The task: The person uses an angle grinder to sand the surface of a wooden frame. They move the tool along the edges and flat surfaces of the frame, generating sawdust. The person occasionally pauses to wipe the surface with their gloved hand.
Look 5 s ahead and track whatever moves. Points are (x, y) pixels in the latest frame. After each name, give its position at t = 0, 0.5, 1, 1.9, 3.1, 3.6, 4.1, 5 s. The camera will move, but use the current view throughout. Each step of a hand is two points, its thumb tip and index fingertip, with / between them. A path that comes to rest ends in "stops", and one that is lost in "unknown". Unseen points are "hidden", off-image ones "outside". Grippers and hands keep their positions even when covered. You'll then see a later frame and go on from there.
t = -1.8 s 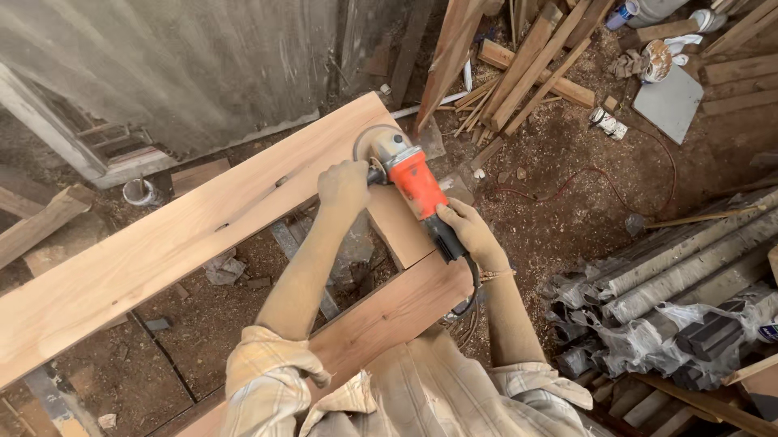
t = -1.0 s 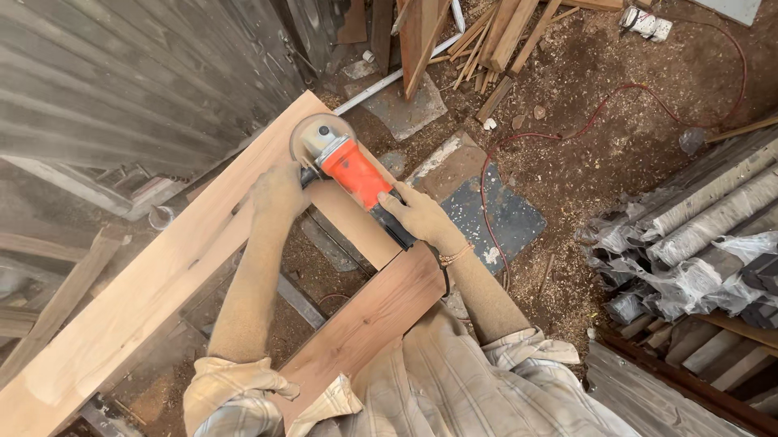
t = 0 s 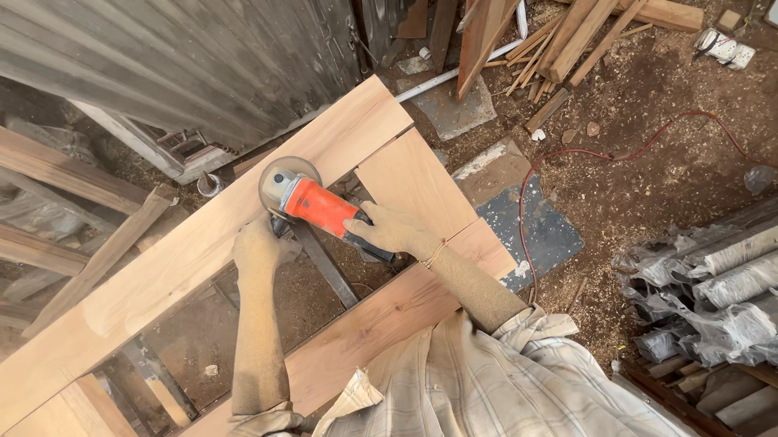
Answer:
orange angle grinder: (319, 206) (432, 140) (332, 189) (134, 315) (492, 146) (456, 161) (228, 255) (298, 209)
left hand: (286, 245)/(274, 226) (375, 156)/(375, 139) (283, 205)/(283, 193) (116, 354)/(113, 343) (436, 165)/(437, 154) (396, 165)/(398, 155) (188, 288)/(186, 275) (259, 238)/(260, 228)
right hand: (348, 224)/(365, 222) (453, 168)/(455, 176) (355, 211)/(365, 216) (148, 333)/(190, 314) (528, 167)/(518, 177) (483, 185)/(473, 188) (255, 275)/(274, 279) (322, 231)/(341, 231)

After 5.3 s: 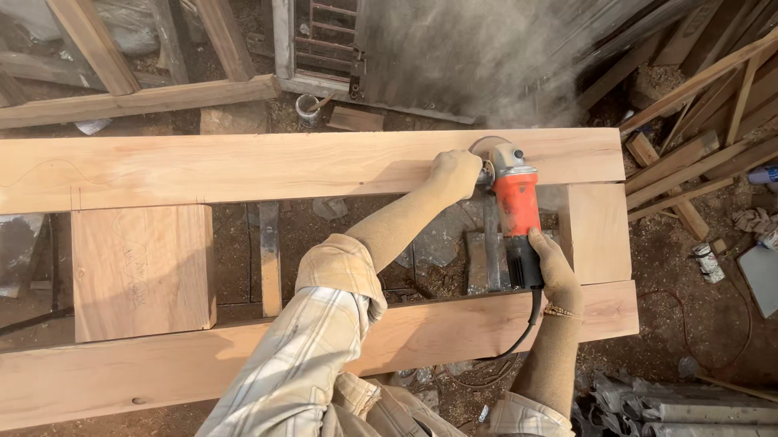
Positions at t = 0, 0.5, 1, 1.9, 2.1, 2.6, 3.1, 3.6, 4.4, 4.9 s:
orange angle grinder: (517, 203) (418, 169) (164, 163) (231, 189) (336, 195) (465, 228) (251, 192) (75, 226) (386, 259) (328, 250)
left hand: (459, 180)/(462, 176) (362, 158)/(366, 147) (98, 181)/(105, 169) (179, 205)/(186, 195) (278, 202)/(285, 193) (420, 200)/(422, 195) (200, 211)/(201, 203) (36, 265)/(38, 252) (329, 241)/(334, 239) (271, 248)/(278, 237)
right hand: (529, 227)/(513, 233) (434, 198)/(421, 208) (185, 190)/(217, 195) (238, 219)/(257, 210) (351, 227)/(356, 226) (475, 257)/(469, 255) (271, 220)/(280, 214) (89, 256)/(126, 241) (403, 295)/(397, 295) (343, 285)/(347, 274)

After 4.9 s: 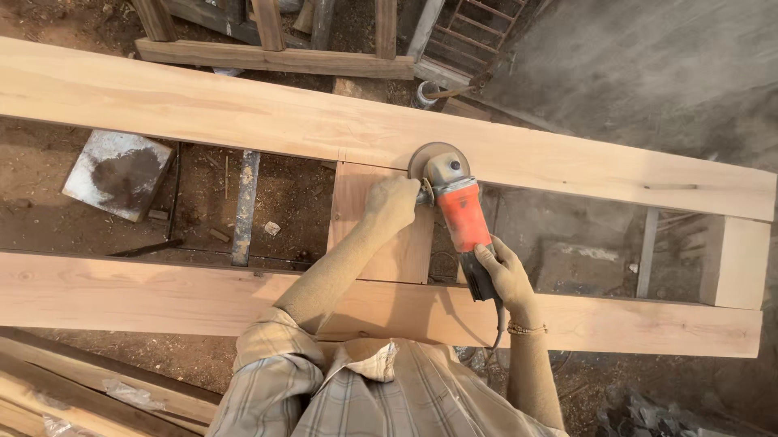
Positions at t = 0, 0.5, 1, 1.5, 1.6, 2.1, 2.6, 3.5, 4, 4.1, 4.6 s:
orange angle grinder: (461, 214) (232, 169) (308, 191) (439, 220) (468, 227) (439, 194) (341, 144) (332, 125) (473, 142) (502, 149) (578, 166)
left hand: (404, 205)/(410, 196) (182, 196)/(182, 184) (251, 203)/(254, 192) (383, 208)/(390, 199) (415, 207)/(421, 199) (386, 180)/(392, 170) (283, 148)/(284, 137) (277, 130)/(278, 121) (415, 134)/(420, 125) (445, 135)/(449, 127) (527, 136)/(534, 128)
right hand: (480, 245)/(473, 238) (253, 198)/(273, 187) (320, 222)/(333, 210) (455, 254)/(453, 244) (479, 262)/(475, 255) (456, 222)/(452, 216) (361, 171)/(369, 165) (347, 150)/(359, 155) (494, 169)/(489, 173) (522, 175)/(512, 180) (594, 188)/(574, 192)

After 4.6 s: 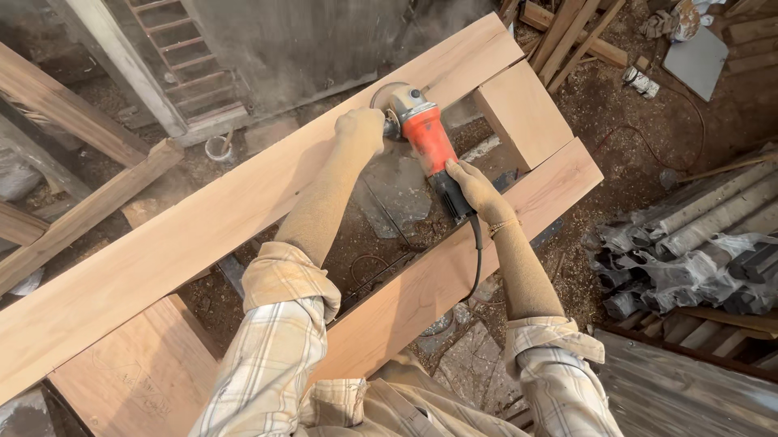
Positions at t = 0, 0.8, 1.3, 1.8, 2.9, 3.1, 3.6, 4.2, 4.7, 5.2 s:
orange angle grinder: (427, 142) (235, 251) (173, 290) (202, 309) (228, 301) (251, 301) (316, 280) (268, 333) outside (197, 321)
left hand: (367, 143)/(370, 130) (182, 281)/(182, 269) (127, 334)/(128, 319) (166, 352)/(164, 337) (201, 351)/(196, 340) (214, 347)/(207, 335) (273, 316)/(270, 302) (235, 385)/(226, 376) outside (171, 383)/(165, 369)
right hand: (447, 160)/(439, 168) (261, 277)/(280, 270) (195, 313)/(224, 289) (227, 326)/(255, 305) (263, 319)/(284, 300) (274, 316)/(290, 302) (344, 298)/(351, 286) (303, 344)/(330, 329) outside/(306, 425) (231, 332)/(260, 316)

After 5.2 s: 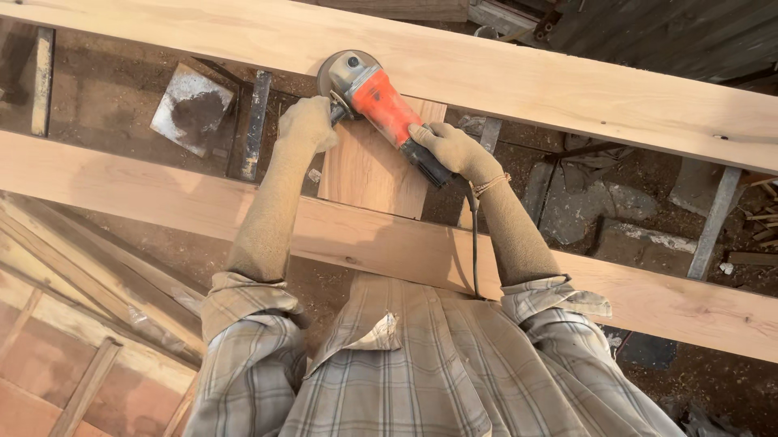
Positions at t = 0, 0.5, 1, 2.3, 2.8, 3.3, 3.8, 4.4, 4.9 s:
orange angle grinder: (379, 107) (308, 231) (364, 119) (367, 125) (325, 236) (394, 130) (337, 208) (375, 162) (373, 171)
left hand: (320, 136)/(321, 123) (276, 275)/(272, 264) (306, 147)/(307, 136) (310, 163)/(311, 150) (292, 271)/(286, 262) (330, 153)/(332, 143) (294, 241)/(290, 229) (320, 197)/(319, 186) (319, 203)/(318, 194)
right hand: (410, 129)/(418, 144) (341, 238)/(363, 229) (393, 138)/(407, 150) (398, 149)/(415, 168) (361, 245)/(384, 239) (422, 154)/(434, 170) (369, 225)/(396, 227) (410, 181)/(424, 183) (414, 192)/(432, 202)

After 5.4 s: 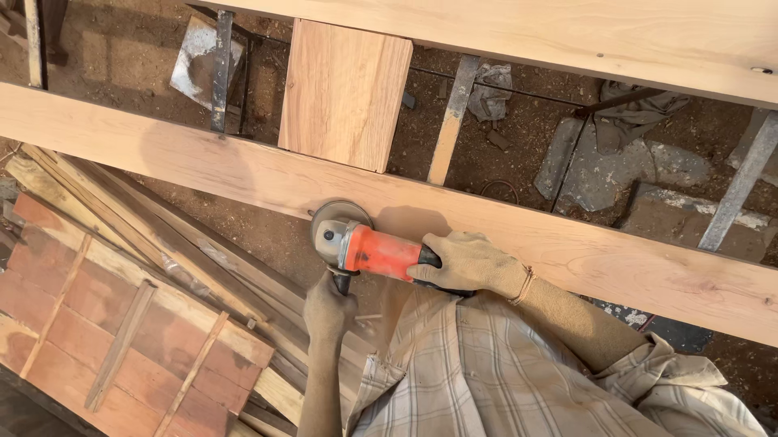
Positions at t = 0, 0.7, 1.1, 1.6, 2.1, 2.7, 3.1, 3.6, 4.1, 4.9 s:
orange angle grinder: (378, 252) (645, 189) (750, 270) (659, 235) (478, 255) (393, 232) (406, 211) (430, 159) (452, 77) (373, 192)
left hand: (343, 290)/(340, 270) (448, 174)/(417, 131) (387, 118)/(351, 83) (362, 194)/(331, 162) (396, 266)/(375, 225) (347, 235)/(346, 222) (360, 224)/(358, 209) (383, 188)/(379, 172) (395, 112)/(397, 93) (334, 233)/(328, 212)
right hand: (408, 274)/(429, 251) (600, 206)/(645, 181) (707, 262)/(763, 249) (621, 252)/(648, 226) (459, 281)/(486, 249) (374, 262)/(399, 220) (395, 243)/(417, 204) (427, 191)/(443, 153) (449, 114)/(463, 81) (371, 225)/(380, 177)

